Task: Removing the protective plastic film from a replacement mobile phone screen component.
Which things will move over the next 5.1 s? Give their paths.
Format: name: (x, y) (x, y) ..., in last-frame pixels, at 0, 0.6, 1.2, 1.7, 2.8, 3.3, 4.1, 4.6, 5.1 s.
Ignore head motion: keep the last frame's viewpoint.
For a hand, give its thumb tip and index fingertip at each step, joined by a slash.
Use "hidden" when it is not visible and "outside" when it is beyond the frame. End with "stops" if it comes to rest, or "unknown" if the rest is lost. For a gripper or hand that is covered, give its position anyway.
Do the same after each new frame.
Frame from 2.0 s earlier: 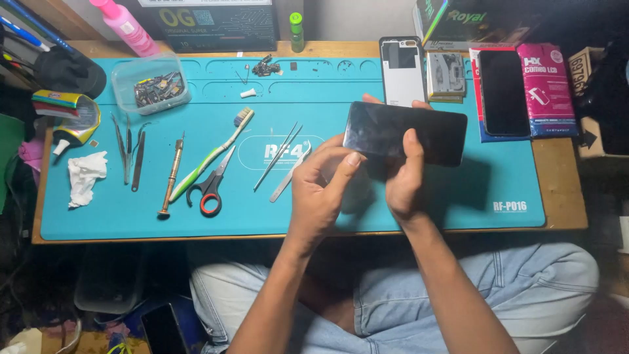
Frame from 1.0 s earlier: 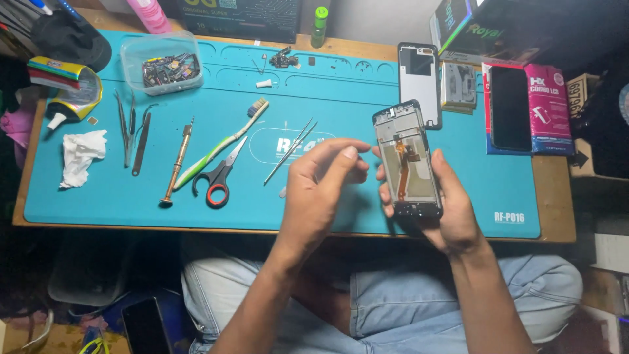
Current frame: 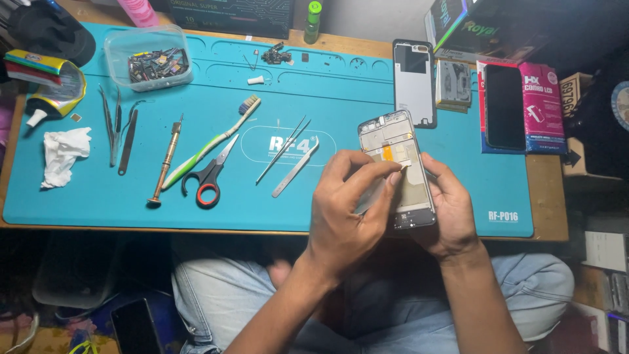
phone screen assembly with orange flex cable: (399, 169) (417, 156) (408, 146) (390, 141) (395, 146) (392, 148) (389, 150) stops
clear plastic sheet: (369, 197) (343, 164) (317, 165) (319, 148) stops
left hand: (395, 175)/(402, 171) (346, 174)/(341, 140) (305, 175)/(300, 158) (108, 147)/(93, 133) (388, 163)/(388, 173) (384, 162)/(391, 170) (379, 155)/(384, 159) (386, 159)/(393, 159) (375, 159)/(385, 157)
right hand: (431, 148)/(395, 158) (444, 149)/(405, 131) (441, 138)/(392, 104) (417, 134)/(380, 99) (431, 143)/(406, 138) (420, 146)/(401, 157) (413, 136)/(392, 150) (413, 142)/(397, 149) (403, 142)/(385, 150)

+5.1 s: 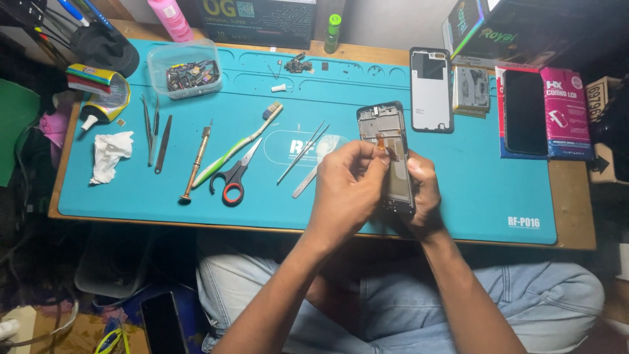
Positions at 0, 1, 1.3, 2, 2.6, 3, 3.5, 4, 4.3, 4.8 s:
right hand: (409, 149)/(392, 157) (416, 165)/(386, 158) (414, 166)/(383, 156) (409, 166)/(376, 157) (413, 148)/(394, 159) (415, 161)/(383, 153) (393, 155)/(370, 162) (401, 164)/(373, 157) (415, 165)/(401, 164) (410, 156)/(389, 132)

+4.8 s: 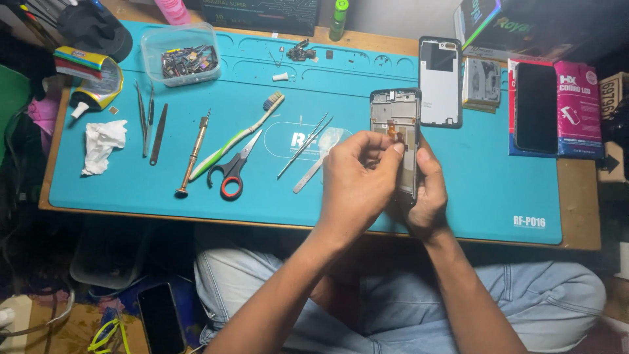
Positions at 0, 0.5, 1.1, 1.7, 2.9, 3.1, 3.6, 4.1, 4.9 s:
phone screen assembly with orange flex cable: (399, 146) (398, 145) (402, 147) (395, 141) (406, 143) (436, 137) (430, 138) (427, 140) (423, 140)
clear plastic sheet: (333, 143) (333, 143) (333, 143) (333, 143) (333, 143) (333, 143) (333, 143) (321, 124) (352, 132)
left hand: (395, 150)/(396, 150) (400, 148)/(400, 149) (405, 146)/(407, 146) (392, 142)/(385, 139) (398, 144)/(388, 140) (351, 146)/(340, 133) (335, 160)/(312, 152) (322, 136)/(327, 139) (381, 142)/(365, 148)
right hand: (424, 148)/(401, 121) (421, 146)/(395, 131) (428, 144)/(404, 131) (396, 167)/(409, 102) (425, 152)/(398, 120) (453, 139)/(425, 103) (429, 144)/(440, 101) (422, 145)/(435, 110) (424, 143)/(425, 110)

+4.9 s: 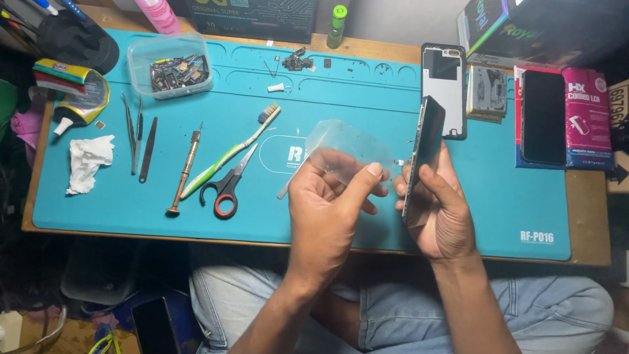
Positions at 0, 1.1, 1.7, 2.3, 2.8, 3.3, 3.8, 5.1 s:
phone screen assembly with orange flex cable: (423, 160) (403, 163) (419, 155) (411, 159) (420, 159) (419, 150) (420, 142) (420, 143)
clear plastic sheet: (349, 157) (312, 154) (364, 175) (334, 167) (323, 158) (341, 145) (349, 142) (350, 144)
thin dark strip of adhesive film: (400, 162) hidden hidden hidden (387, 157) hidden hidden hidden
left hand: (379, 169)/(362, 174) (349, 159)/(348, 149) (345, 182)/(347, 175) (356, 160)/(354, 151) (363, 157)/(362, 142) (378, 147)/(373, 139) (376, 145)/(376, 140) (374, 145)/(378, 143)
right hand: (424, 165)/(425, 127) (442, 156)/(389, 137) (399, 181)/(429, 116) (449, 156)/(412, 136) (444, 152)/(432, 153) (455, 153)/(415, 131) (457, 149)/(420, 124) (451, 153)/(415, 126)

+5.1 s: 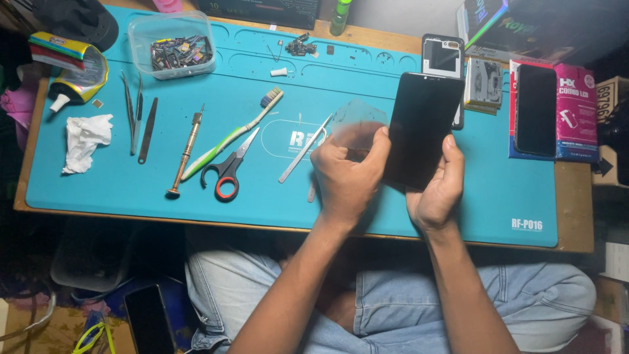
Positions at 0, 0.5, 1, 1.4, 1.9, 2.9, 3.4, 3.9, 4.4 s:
phone screen assembly with orange flex cable: (423, 132) (421, 134) (419, 135) (413, 136) (412, 137) (465, 138) (432, 134) (426, 142) (426, 148)
clear plastic sheet: (358, 129) (358, 128) (352, 124) (349, 125) (344, 122) (289, 98) (261, 80) stops
thin dark strip of adhesive film: hidden hidden hidden hidden hidden (429, 140) (417, 140) (405, 140) (218, 140)
left hand: (379, 132)/(383, 130) (378, 133)/(385, 138) (378, 135)/(386, 136) (379, 134)/(385, 132) (378, 133)/(384, 133) (302, 142)/(296, 149) (456, 166)/(428, 154) (401, 145)/(399, 158) (226, 132)/(241, 128)
right hand: (454, 142)/(418, 115) (449, 143)/(426, 110) (448, 144)/(428, 116) (447, 150)/(426, 127) (438, 139)/(415, 114) (530, 134)/(435, 98) (472, 138)/(422, 111) (463, 135)/(430, 122) (471, 142)/(409, 132)

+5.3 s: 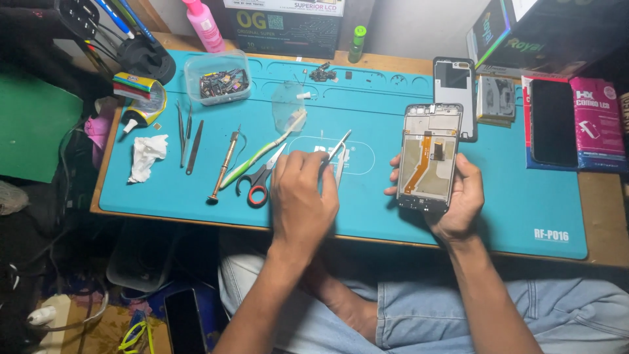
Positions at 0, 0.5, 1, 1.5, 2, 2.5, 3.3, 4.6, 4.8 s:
phone screen assembly with orange flex cable: (429, 158) (431, 156) (432, 153) (427, 152) (413, 153) (413, 155) (411, 158) (419, 158) (418, 161)
straight silver tweezers: (333, 153) (333, 153) (358, 145) (361, 143) (409, 157) (410, 155) (411, 159) (408, 154) (406, 153)
left hand: (327, 169)/(328, 158) (324, 154)/(312, 151) (376, 174)/(357, 150) (352, 155)/(360, 141) (405, 163)/(395, 161) (400, 160)/(400, 156) stops
right hand: (464, 152)/(410, 146) (466, 149)/(411, 144) (466, 147)/(413, 140) (460, 146)/(429, 121) (446, 159)/(430, 125) (444, 159)/(428, 123) (445, 160)/(425, 128) (447, 162)/(423, 109) (445, 165)/(422, 111)

